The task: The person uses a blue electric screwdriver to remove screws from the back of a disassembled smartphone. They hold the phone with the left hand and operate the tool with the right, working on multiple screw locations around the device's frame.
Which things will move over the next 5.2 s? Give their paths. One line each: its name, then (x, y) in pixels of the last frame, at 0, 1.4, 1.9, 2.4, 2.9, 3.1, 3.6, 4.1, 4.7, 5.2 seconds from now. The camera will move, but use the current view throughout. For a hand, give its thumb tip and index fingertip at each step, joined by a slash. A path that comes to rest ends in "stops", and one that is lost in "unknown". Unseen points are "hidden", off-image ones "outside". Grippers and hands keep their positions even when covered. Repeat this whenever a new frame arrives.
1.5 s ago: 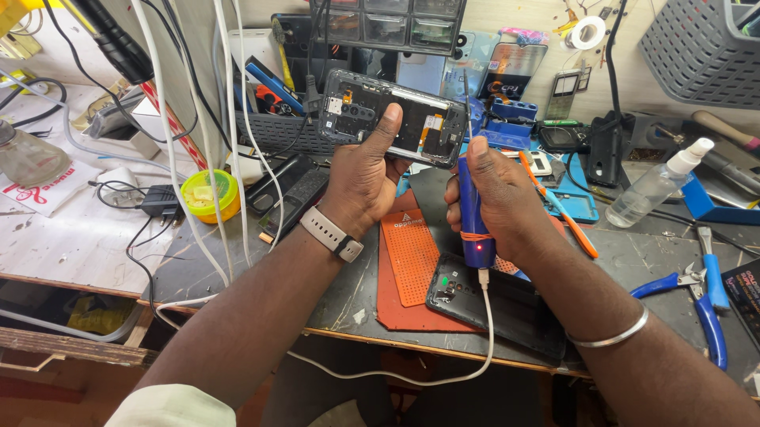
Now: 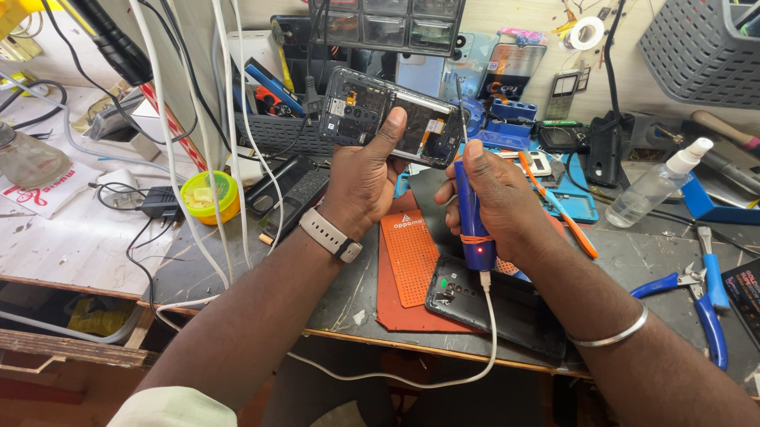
disassembled black smartphone: (392, 119) (374, 135) (374, 134) (376, 136) (405, 155) (424, 176) (442, 104) (361, 106) (363, 109) (372, 109)
blue electric screwdriver with white cord: (474, 210) (461, 219) (461, 223) (462, 221) (493, 191) (507, 185) (510, 174) (472, 209) stops
left hand: (396, 116)/(394, 110) (369, 113)/(357, 87) (363, 109)/(365, 85) (362, 110)/(363, 81) (403, 154)/(396, 88) (417, 186)/(429, 108) (415, 162)/(434, 114) (372, 109)/(368, 78) (373, 110)/(369, 79) (382, 112)/(379, 90)
right hand: (476, 143)/(452, 174) (436, 198)/(430, 190) (429, 206)/(427, 198) (429, 202)/(434, 204) (477, 152)/(480, 148) (489, 149)/(496, 138) (499, 136)/(511, 130) (462, 166)/(449, 162) (440, 178)/(437, 179) (447, 170)/(442, 174)

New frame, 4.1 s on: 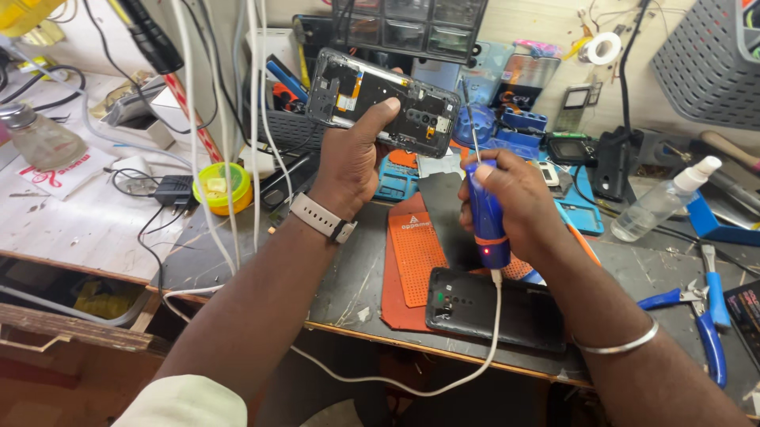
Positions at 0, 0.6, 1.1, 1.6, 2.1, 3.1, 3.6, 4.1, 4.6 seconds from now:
disassembled black smartphone: (382, 104) (385, 108) (394, 108) (394, 113) (394, 112) (386, 111) (392, 113) stops
left hand: (394, 108)/(391, 77) (396, 109)/(392, 78) (404, 112)/(402, 89) (405, 119)/(401, 91) (405, 115)/(402, 91) (401, 118)/(396, 82) (404, 120)/(401, 87) (407, 118)/(407, 89) (407, 118)/(407, 91)
right hand: (480, 170)/(466, 166) (457, 180)/(453, 181) (465, 173)/(459, 177) (469, 172)/(464, 173) (457, 180)/(455, 185) (458, 178)/(461, 185) (463, 171)/(464, 183) stops

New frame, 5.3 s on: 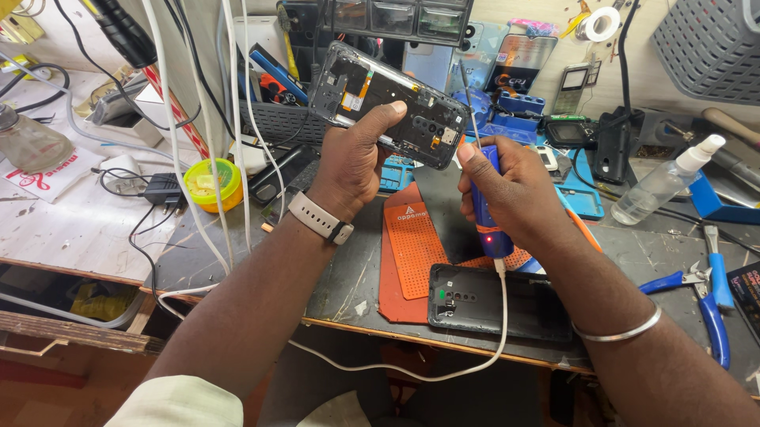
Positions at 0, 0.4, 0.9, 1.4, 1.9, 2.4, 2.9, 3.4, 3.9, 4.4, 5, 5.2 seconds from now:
disassembled black smartphone: (389, 106) (391, 105) (379, 117) (384, 127) (391, 141) (419, 196) (423, 216) stops
blue electric screwdriver with white cord: (489, 200) (505, 193) (486, 209) (482, 216) (494, 203) (532, 184) (537, 182) (529, 170) (479, 212) stops
black phone back cover: (500, 302) (500, 302) (500, 302) (500, 302) (500, 302) (500, 302) (524, 300) (448, 142) (386, 82) (378, 89) stops
left hand: (401, 107)/(397, 87) (402, 100)/(399, 85) (359, 71)/(378, 86) (370, 78)/(389, 94) (391, 94)/(405, 117) (443, 188)/(408, 147) (516, 351)/(517, 257) (446, 138)/(431, 131) (384, 95)/(371, 99) (379, 99)/(363, 92) (376, 99)/(357, 84) (376, 99)/(360, 86)
right hand: (465, 150)/(463, 165) (496, 137)/(487, 151) (454, 181)/(456, 179) (437, 210)/(452, 188) (455, 171)/(459, 173) (541, 134)/(506, 134) (543, 130)/(509, 130) (557, 114)/(519, 121) (433, 178)/(446, 182) (441, 172)/(450, 182) stops

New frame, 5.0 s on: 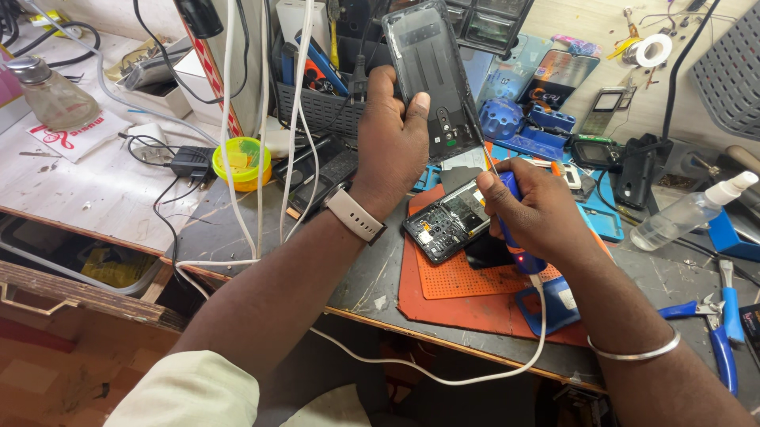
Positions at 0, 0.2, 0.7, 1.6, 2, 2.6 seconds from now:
black phone back cover: (432, 81) (435, 80) (441, 86) (454, 103) (457, 104) (461, 107)
left hand: (425, 94)/(408, 77) (425, 95)/(411, 80) (431, 100)/(417, 83) (446, 107)/(436, 89) (451, 111)/(440, 91) (455, 116)/(440, 96)

